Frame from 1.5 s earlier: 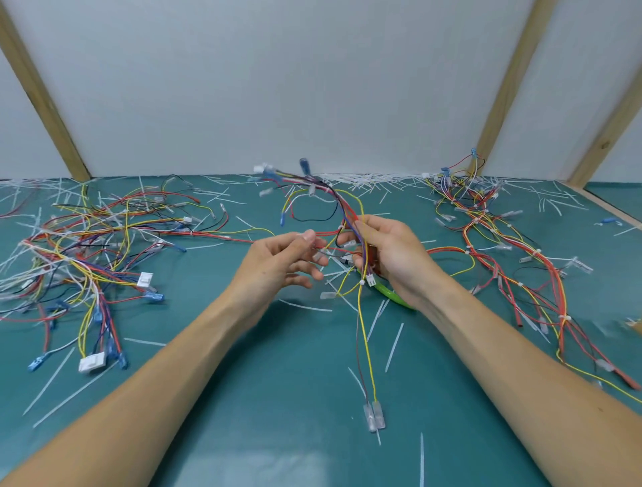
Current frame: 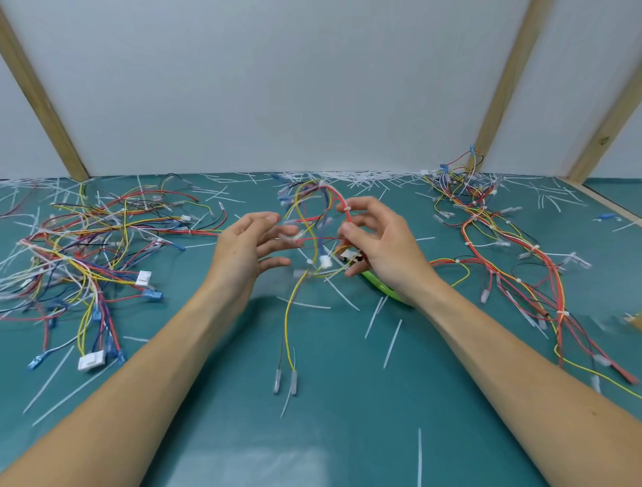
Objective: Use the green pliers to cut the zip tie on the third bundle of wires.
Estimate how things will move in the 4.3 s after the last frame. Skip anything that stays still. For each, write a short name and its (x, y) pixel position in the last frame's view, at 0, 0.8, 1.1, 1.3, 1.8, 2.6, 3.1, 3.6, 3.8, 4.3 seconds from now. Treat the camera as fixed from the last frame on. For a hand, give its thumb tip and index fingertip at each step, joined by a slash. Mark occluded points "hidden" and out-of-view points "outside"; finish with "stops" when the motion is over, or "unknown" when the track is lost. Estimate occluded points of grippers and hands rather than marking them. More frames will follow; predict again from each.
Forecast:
multicolored wire harness with trimmed zip ties: (343, 216) (411, 200) (366, 201) (335, 226) (302, 215) (299, 197) (285, 254) (308, 284) (314, 285) (348, 263)
left hand: (275, 217)/(280, 218) (285, 219)/(299, 232) (286, 250)/(302, 212) (315, 226)/(317, 217) (223, 182)/(243, 196) (186, 193)/(200, 202) (246, 202)/(255, 218) (324, 243)/(322, 234) (328, 252)/(336, 224) (317, 240)/(313, 247)
right hand: (341, 225)/(338, 209) (408, 185)/(425, 171) (356, 210)/(364, 186) (326, 237)/(314, 204) (344, 233)/(350, 226) (384, 207)/(367, 217) (385, 189)/(372, 213) (321, 241)/(323, 269) (324, 237)/(325, 261) (372, 205)/(368, 214)

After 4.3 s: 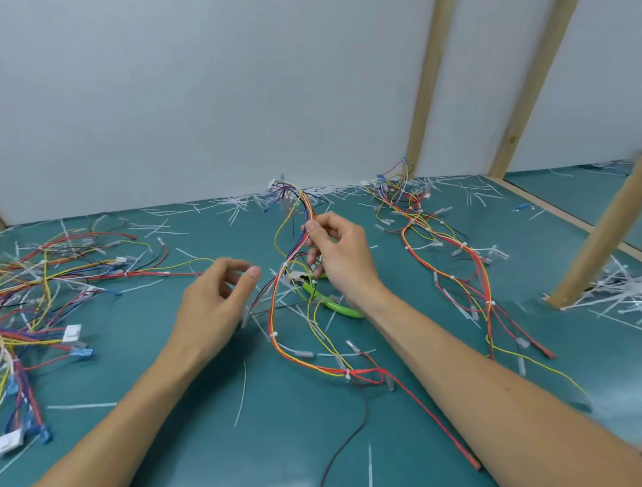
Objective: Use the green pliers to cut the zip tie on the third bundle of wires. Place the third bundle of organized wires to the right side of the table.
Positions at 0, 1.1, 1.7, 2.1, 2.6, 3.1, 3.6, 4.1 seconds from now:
multicolored wire harness with trimmed zip ties: (279, 291) (453, 268) (394, 248) (338, 258) stops
multicolored wire harness with long zip tie tails: hidden hidden hidden hidden (78, 302) (127, 306) (137, 272) (132, 279)
tangled bunch of colored wires: (50, 296) (50, 296) (50, 296) (42, 311) (92, 292) (127, 294) (142, 279) (123, 309)
left hand: (256, 268)/(255, 274) (440, 280)/(440, 289) (198, 294)/(209, 295) (25, 324)/(48, 322) (125, 275)/(147, 273) (68, 294)/(46, 290) (8, 217)/outside (4, 124)/(21, 138)
right hand: (309, 226)/(306, 235) (408, 199)/(406, 197) (343, 206)/(358, 198) (187, 280)/(194, 279) (134, 232)/(129, 215) (125, 324)/(146, 303) (220, 240)/(210, 241) (176, 208)/(176, 211)

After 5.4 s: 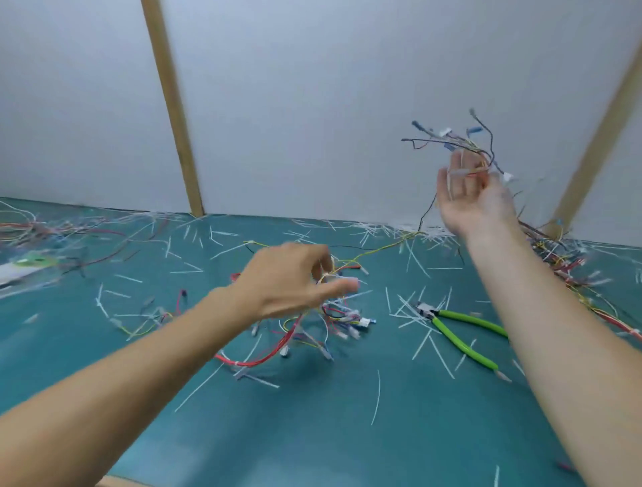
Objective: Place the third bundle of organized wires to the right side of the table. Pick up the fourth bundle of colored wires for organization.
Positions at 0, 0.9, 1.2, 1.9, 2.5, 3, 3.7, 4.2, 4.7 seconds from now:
multicolored wire harness with long zip tie tails: (487, 176) (447, 211) (391, 288) (383, 277) (410, 276) (412, 279) (406, 281) (394, 283) (394, 288)
tangled bunch of colored wires: (281, 316) (213, 275) stops
left hand: (358, 279)/(329, 269) (318, 221)/(314, 225) (366, 234)/(391, 272) (363, 282)/(365, 288) (338, 266)/(349, 275) (357, 272)/(368, 279) (335, 258)/(363, 272) (344, 269)/(353, 269) (338, 259)/(343, 261)
right hand: (492, 174)/(474, 151) (428, 196)/(432, 217) (384, 281)/(390, 281) (405, 240)/(404, 223) (417, 278)/(414, 293) (419, 278)/(417, 296) (409, 280)/(408, 283) (412, 289)/(398, 294) (402, 293)/(400, 294)

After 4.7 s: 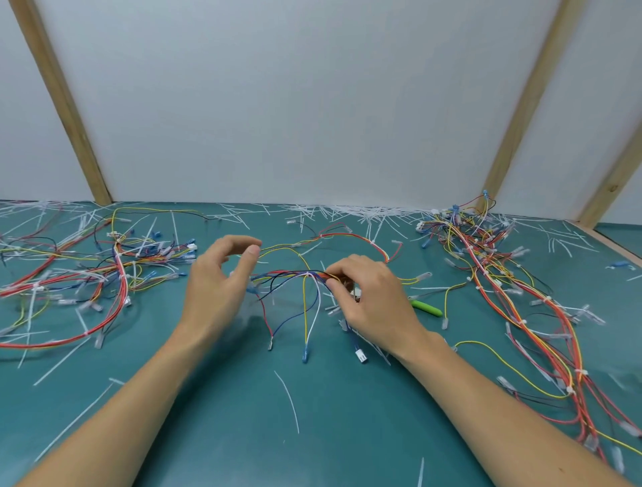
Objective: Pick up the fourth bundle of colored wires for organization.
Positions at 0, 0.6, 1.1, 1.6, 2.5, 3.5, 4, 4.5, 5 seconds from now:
multicolored wire harness with long zip tie tails: (321, 274) (307, 279) (311, 279) (309, 278) (311, 278) (305, 281) (305, 284) (306, 284) (303, 277)
left hand: (255, 247)/(262, 248) (293, 274)/(302, 287) (293, 286)/(296, 272) (276, 275)/(289, 261) (305, 289)/(299, 280) (284, 289)/(273, 287) (270, 251)/(282, 300) (302, 285)/(304, 292) (278, 275)/(283, 281)
right hand: (329, 280)/(328, 281) (318, 277)/(309, 271) (321, 281)/(317, 262) (374, 264)/(357, 249) (326, 280)/(323, 280) (317, 283)/(321, 286) (318, 283)/(322, 285) (320, 280)/(317, 277) (332, 281)/(328, 276)

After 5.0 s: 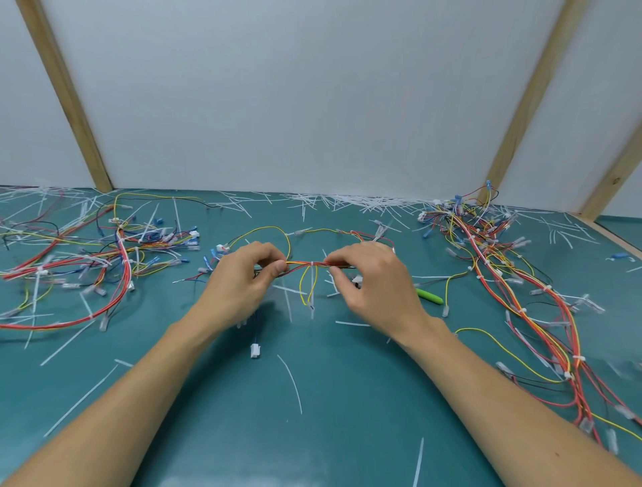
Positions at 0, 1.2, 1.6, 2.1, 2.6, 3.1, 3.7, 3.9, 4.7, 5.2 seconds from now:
multicolored wire harness with long zip tie tails: (306, 264) (302, 267) (301, 315) (300, 328) (305, 349) (302, 348) (299, 350) (300, 349) stops
left hand: (281, 262)/(286, 268) (276, 263)/(273, 281) (307, 290)/(312, 302) (331, 305)/(323, 312) (327, 334)/(325, 335) (309, 254)/(312, 267) (297, 250)/(302, 252) (300, 254)/(306, 257) (305, 261)/(310, 266) (312, 270)/(308, 268)
right hand: (335, 268)/(331, 263) (330, 260)/(336, 246) (326, 264)/(326, 261) (330, 258)/(343, 237) (333, 251)/(347, 261) (343, 254)/(322, 231) (336, 251)/(357, 235) (335, 252)/(341, 246) (318, 266)/(315, 263) (318, 276)/(313, 275)

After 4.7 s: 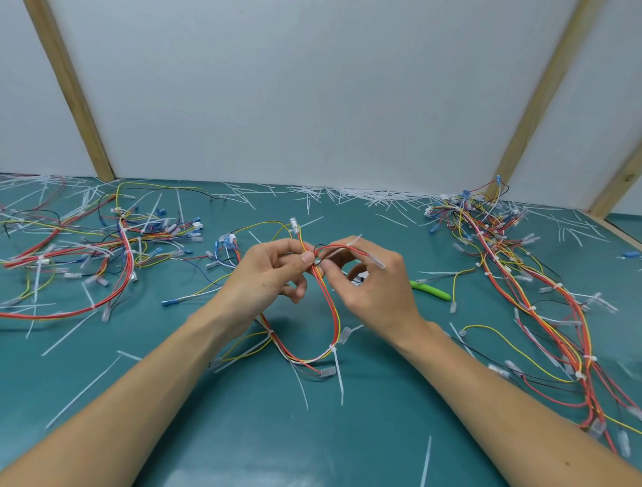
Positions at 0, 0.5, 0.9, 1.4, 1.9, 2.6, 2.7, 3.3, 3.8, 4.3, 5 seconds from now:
multicolored wire harness with long zip tie tails: (306, 346) (308, 349) (309, 349) (303, 336) (341, 281) (324, 286) (325, 283) (380, 221) (335, 241) (328, 254) (329, 249)
left hand: (311, 254)/(316, 259) (319, 263)/(314, 261) (324, 265)/(321, 263) (290, 231)/(285, 235) (292, 288)/(305, 281) (311, 285)/(323, 272) (308, 278)/(319, 259) (292, 251)/(306, 237) (295, 233)/(302, 239) (295, 243)/(306, 241) (314, 235)/(323, 270)
right hand: (325, 259)/(322, 256) (325, 269)/(320, 269) (334, 260)/(326, 267) (314, 272)/(311, 289) (427, 226)/(410, 225) (318, 290)/(305, 249) (321, 292)/(310, 246) (383, 231)/(377, 235) (340, 253)/(337, 258) (334, 251)/(323, 254) (336, 253)/(332, 247)

